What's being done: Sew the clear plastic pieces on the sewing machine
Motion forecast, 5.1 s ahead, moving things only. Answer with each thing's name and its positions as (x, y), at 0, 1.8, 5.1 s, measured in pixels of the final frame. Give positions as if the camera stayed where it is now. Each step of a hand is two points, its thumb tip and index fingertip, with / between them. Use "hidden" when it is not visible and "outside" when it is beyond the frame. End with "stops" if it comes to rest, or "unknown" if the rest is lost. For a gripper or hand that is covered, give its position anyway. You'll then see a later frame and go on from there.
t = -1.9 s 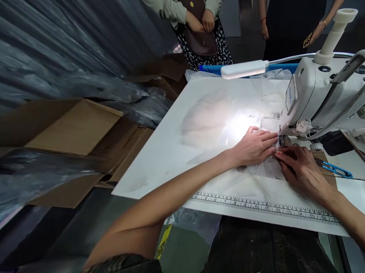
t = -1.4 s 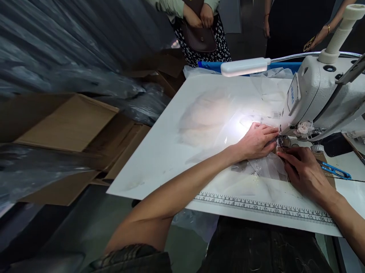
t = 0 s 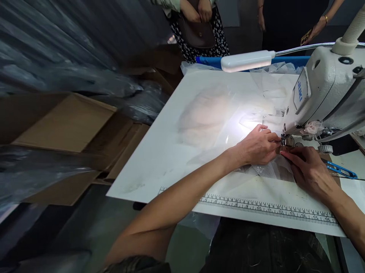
clear plastic piece: (266, 164) (263, 151) (261, 156)
blue thread snips: (339, 169) (339, 173) (340, 183)
left hand: (277, 149)/(276, 150) (279, 169)/(273, 165) (292, 135)/(285, 138)
right hand: (292, 162)/(281, 153) (327, 173)/(322, 168) unknown

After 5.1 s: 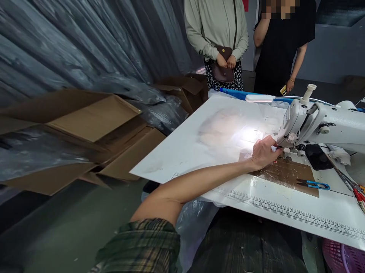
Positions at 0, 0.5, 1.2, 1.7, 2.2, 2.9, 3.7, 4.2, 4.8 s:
blue thread snips: (314, 184) (314, 184) (308, 184) (289, 180) (297, 179) (306, 181) (315, 183) stops
left hand: (282, 148)/(276, 149) (272, 164)/(267, 168) (273, 192)/(270, 196) (270, 180)/(266, 186) (267, 179)/(264, 185) (274, 178)/(255, 179) (277, 147)/(275, 141) stops

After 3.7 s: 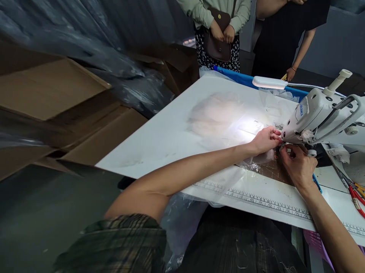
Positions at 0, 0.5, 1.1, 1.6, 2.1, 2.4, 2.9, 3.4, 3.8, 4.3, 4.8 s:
left hand: (280, 143)/(279, 135) (280, 143)/(280, 136) (279, 145)/(280, 136) (280, 145)/(280, 137) (280, 146)/(281, 138) (280, 145)/(281, 139) (278, 158)/(281, 149) (280, 158)/(281, 160) (273, 145)/(270, 148) (274, 143)/(274, 148) (273, 142)/(270, 148)
right hand: (285, 145)/(285, 147) (286, 146)/(284, 147) (285, 145)/(285, 146) (284, 144)/(284, 144) (285, 146)/(286, 145) (285, 146)/(285, 145) (280, 157)/(278, 149) (288, 162)/(281, 159) (287, 157)/(283, 155) (281, 150)/(277, 147) (280, 150)/(276, 146)

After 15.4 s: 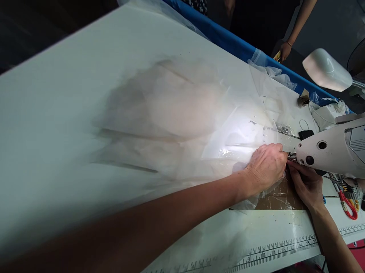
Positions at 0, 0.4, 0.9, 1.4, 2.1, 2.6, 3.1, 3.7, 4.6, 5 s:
clear plastic piece: (254, 195) (254, 195) (254, 195) (254, 195) (254, 195) (254, 195) (254, 195) (276, 187) (285, 191) (277, 179)
left hand: (281, 160)/(277, 166) (281, 159)/(278, 165) (281, 159)/(278, 166) (282, 160)/(278, 166) (282, 160)/(277, 166) (282, 159)/(277, 165) (295, 161)/(289, 165) (310, 163)/(307, 168) (307, 162)/(309, 170) (290, 171)/(286, 165)
right hand: (290, 167)/(284, 163) (291, 168)/(283, 164) (290, 168)/(284, 163) (290, 167)/(283, 164) (290, 167)/(285, 163) (288, 165)/(284, 161) (327, 188)/(319, 181) outside/(187, 207) outside (130, 221)/(143, 194)

